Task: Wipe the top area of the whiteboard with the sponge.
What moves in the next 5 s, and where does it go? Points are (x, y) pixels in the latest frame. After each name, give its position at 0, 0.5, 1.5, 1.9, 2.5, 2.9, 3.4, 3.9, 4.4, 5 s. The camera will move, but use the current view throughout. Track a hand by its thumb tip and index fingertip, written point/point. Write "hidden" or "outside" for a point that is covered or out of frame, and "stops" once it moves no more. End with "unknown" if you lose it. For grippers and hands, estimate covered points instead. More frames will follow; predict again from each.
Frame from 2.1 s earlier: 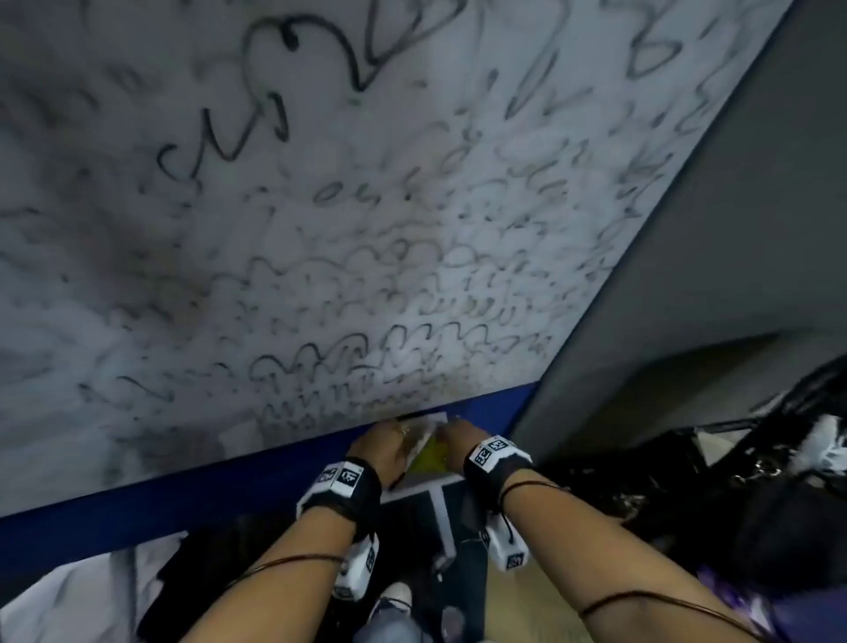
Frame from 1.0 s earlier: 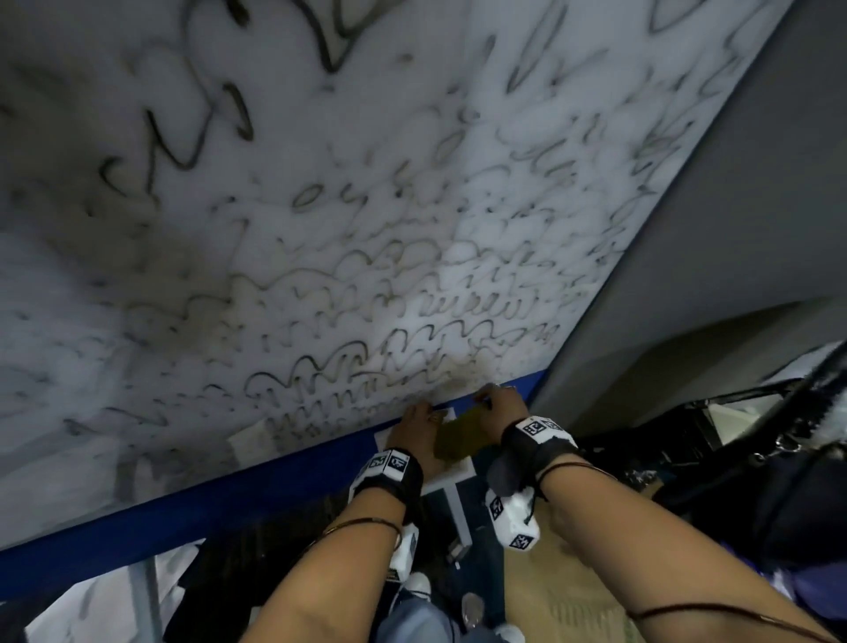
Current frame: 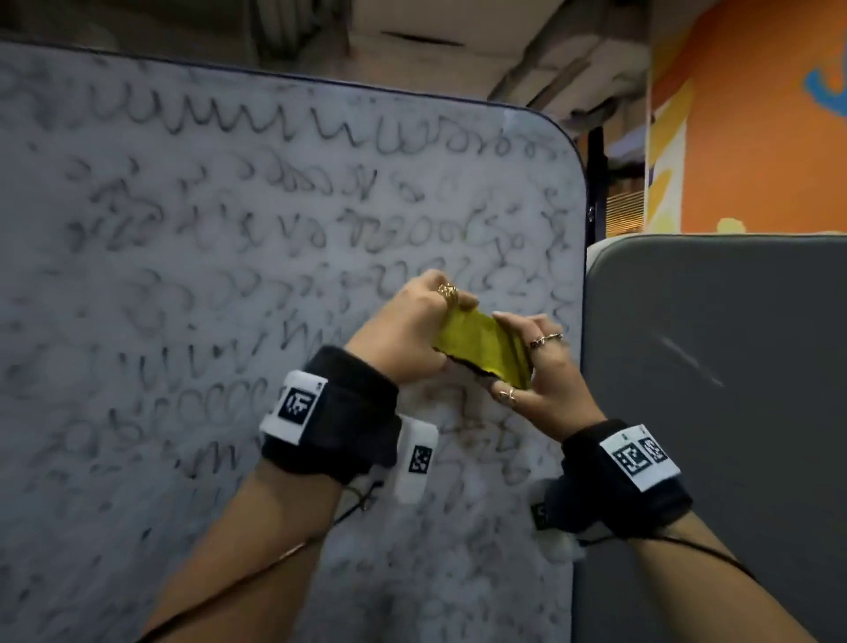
yellow sponge with dark underside: (483, 345) (549, 154) (538, 198) (553, 185) (540, 183) (513, 145) (496, 155) (519, 138) (518, 146) (428, 136)
left hand: (444, 356)/(469, 304) (417, 119)/(413, 70) (391, 117)/(385, 74) (399, 127)/(384, 69) (392, 130)/(386, 76) (391, 124)/(387, 72) (379, 117)/(387, 68) (377, 120)/(385, 72) (375, 123)/(387, 72) (324, 112)/(324, 89)
right hand: (490, 383)/(493, 317) (530, 187)/(564, 136) (524, 221)/(551, 179) (540, 209)/(565, 167) (529, 208)/(548, 164) (496, 173)/(520, 127) (471, 187)/(502, 133) (501, 167)/(525, 114) (500, 169)/(527, 121) (413, 166)/(433, 105)

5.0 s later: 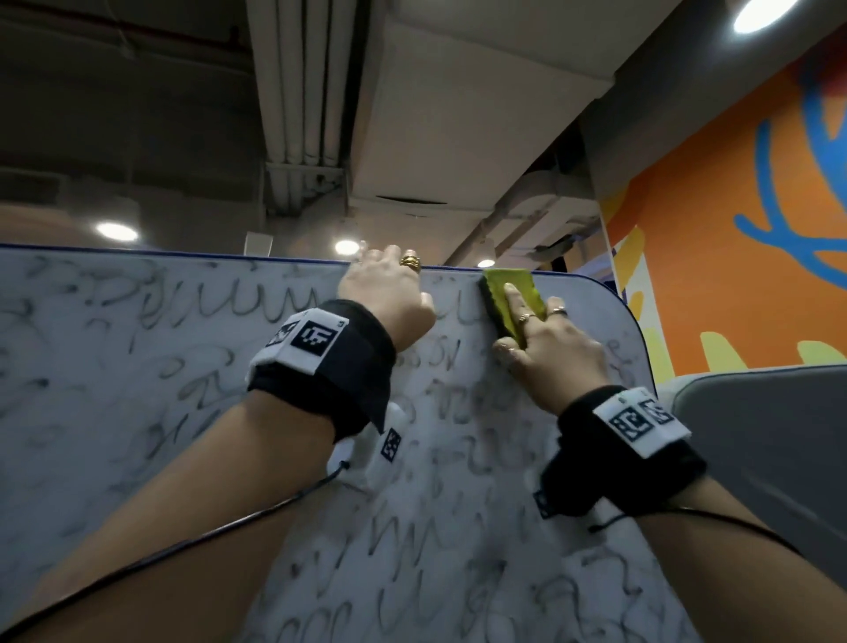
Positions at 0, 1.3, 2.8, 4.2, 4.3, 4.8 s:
yellow sponge with dark underside: (512, 305) (480, 341) (468, 329) (461, 338) (441, 345) (404, 305)
left hand: (416, 290)/(406, 267) (389, 299)/(392, 260) (386, 288)/(390, 257) (328, 290)/(322, 257) (326, 289)/(328, 249) (320, 295)/(321, 249)
right hand: (500, 333)/(513, 278) (466, 380)/(475, 313) (449, 365)/(465, 298) (433, 362)/(466, 310) (418, 374)/(447, 312) (381, 341)/(406, 274)

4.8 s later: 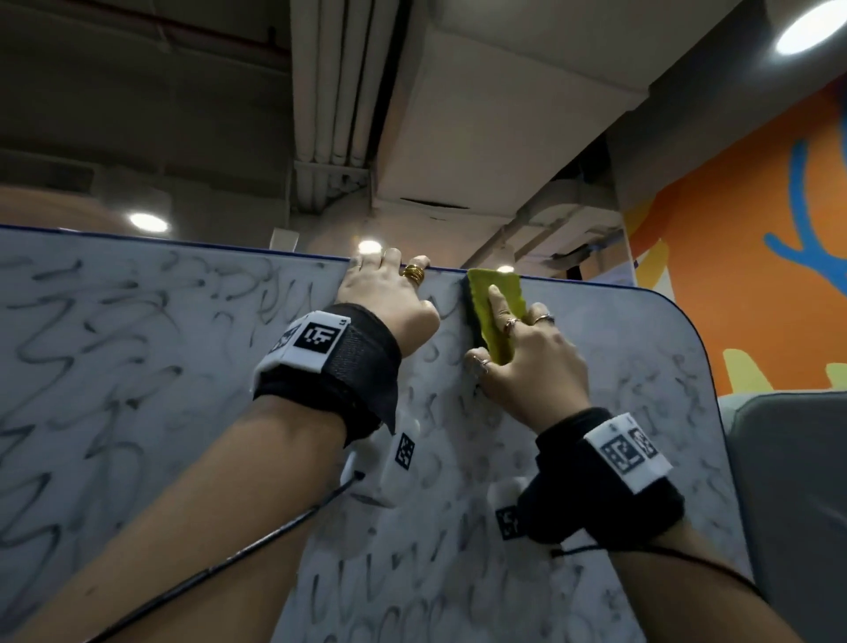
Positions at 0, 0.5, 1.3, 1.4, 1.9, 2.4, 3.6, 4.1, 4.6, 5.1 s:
yellow sponge with dark underside: (496, 312) (468, 306) (486, 354) (511, 355) (461, 357) (413, 349) (397, 328) (357, 325) (316, 311) (300, 335)
left hand: (418, 298)/(413, 254) (411, 298)/(417, 257) (410, 292)/(416, 256) (407, 292)/(417, 255) (396, 301)/(392, 256) (255, 290)/(279, 251) (261, 290)/(279, 246) (260, 296)/(279, 254) (213, 291)/(231, 242) (154, 276)/(189, 257)
right hand: (474, 345)/(496, 281) (438, 339)/(467, 275) (459, 386)/(484, 318) (482, 385)/(511, 324) (433, 394)/(460, 320) (385, 380)/(423, 312) (369, 337)/(412, 295) (324, 343)/(377, 286) (284, 330)/(333, 271) (266, 357)/(321, 291)

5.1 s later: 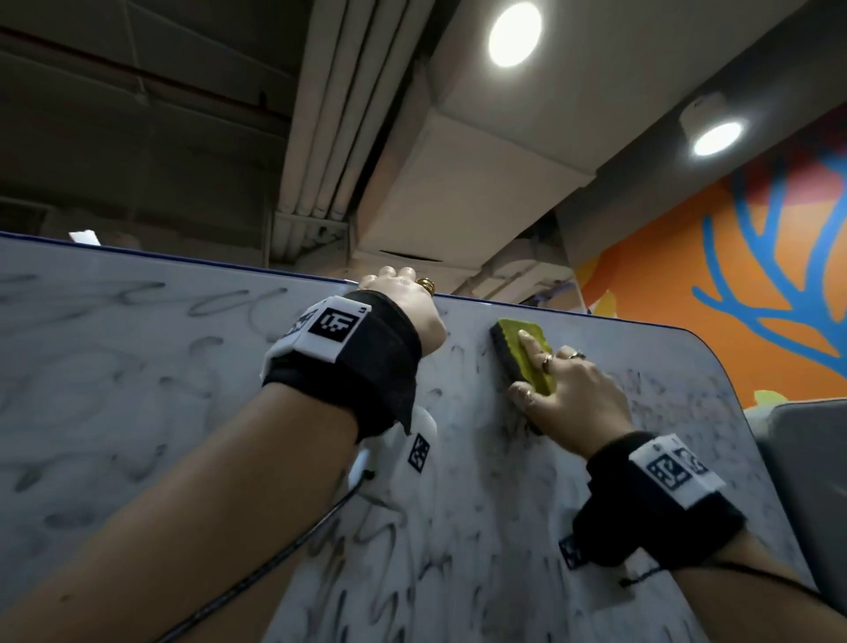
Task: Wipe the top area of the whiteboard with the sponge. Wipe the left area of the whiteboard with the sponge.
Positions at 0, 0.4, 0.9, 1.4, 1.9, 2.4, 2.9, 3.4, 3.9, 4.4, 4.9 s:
yellow sponge with dark underside: (523, 358) (512, 377) (464, 376) (414, 350) (390, 355) (413, 337) (430, 311) (379, 284) (296, 252) (224, 286) (321, 287)
left hand: (416, 310)/(416, 295) (408, 317)/(413, 281) (373, 324)/(390, 268) (329, 312)/(329, 287) (329, 308)/(331, 285) (341, 286)/(343, 273) (440, 245)/(382, 291) (421, 239)/(355, 249) (349, 278)/(323, 188) (277, 332)/(314, 271) (364, 307)/(385, 265)
right hand: (510, 376)/(524, 324) (495, 402)/(514, 340) (447, 412)/(462, 332) (390, 391)/(409, 308) (361, 393)/(382, 307) (388, 366)/(410, 294) (411, 359)/(449, 306) (403, 347)/(397, 277) (450, 283)/(414, 242) (415, 274)/(401, 299) (415, 249)/(395, 280)

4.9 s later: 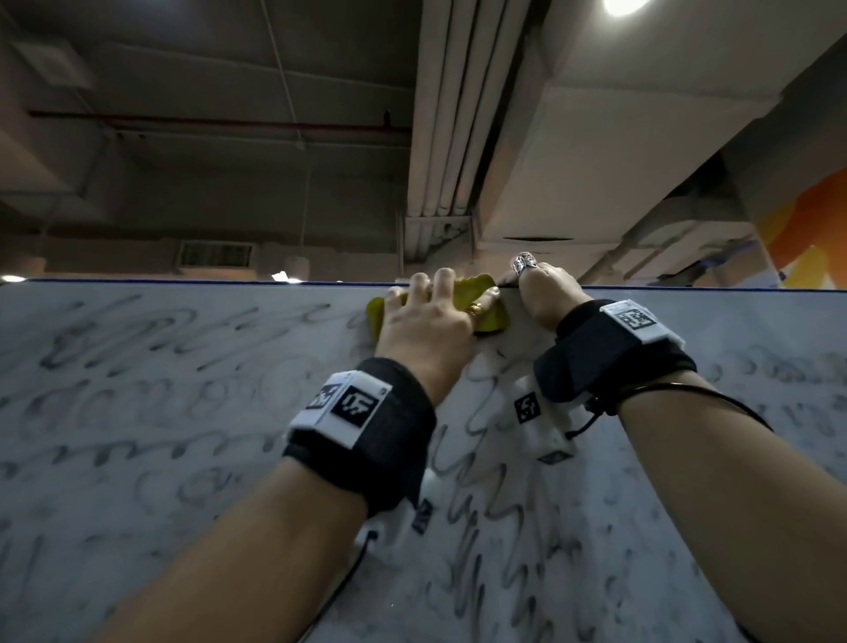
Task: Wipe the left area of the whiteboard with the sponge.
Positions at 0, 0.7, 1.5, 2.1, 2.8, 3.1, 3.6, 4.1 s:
yellow sponge with dark underside: (438, 309) (377, 325) (181, 326) (112, 346) (0, 329) (115, 333) outside (9, 379)
left hand: (474, 323)/(490, 283) (419, 337)/(414, 299) (221, 338)/(209, 315) (154, 359)/(154, 301) (39, 336)/(27, 300) (136, 342)/(119, 296) outside (45, 389)/(18, 343)
right hand: (518, 262)/(504, 289) (487, 283)/(497, 295) (368, 281)/(366, 289) (276, 247)/(289, 262) (255, 266)/(283, 291) (258, 268)/(287, 294) (265, 268)/(292, 294) (212, 276)/(281, 294)

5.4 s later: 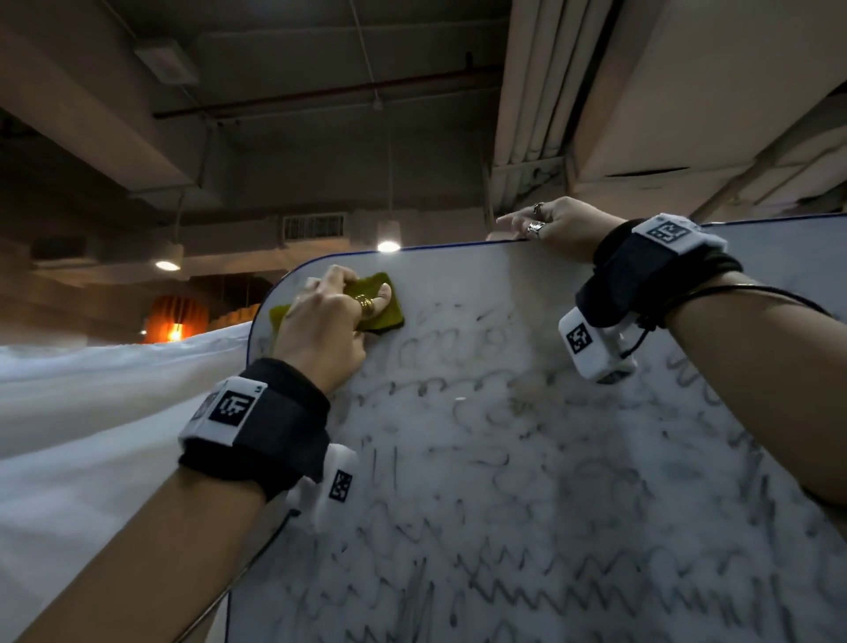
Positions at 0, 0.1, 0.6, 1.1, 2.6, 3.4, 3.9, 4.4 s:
yellow sponge with dark underside: (339, 309) (361, 310) (474, 322) (524, 311) (576, 315) (758, 258) (691, 297) (727, 291)
left hand: (369, 328)/(369, 298) (394, 327)/(413, 292) (515, 326)/(511, 311) (564, 313)/(550, 301) (605, 350)/(582, 267) (611, 259)/(612, 210) (602, 263)/(612, 214) (633, 258)/(612, 217)
right hand: (513, 225)/(498, 225) (517, 224)/(505, 207) (588, 238)/(604, 249) (607, 228)/(633, 257) (660, 253)/(607, 232) (801, 309)/(751, 228) (739, 321)/(672, 274) (744, 340)/(727, 261)

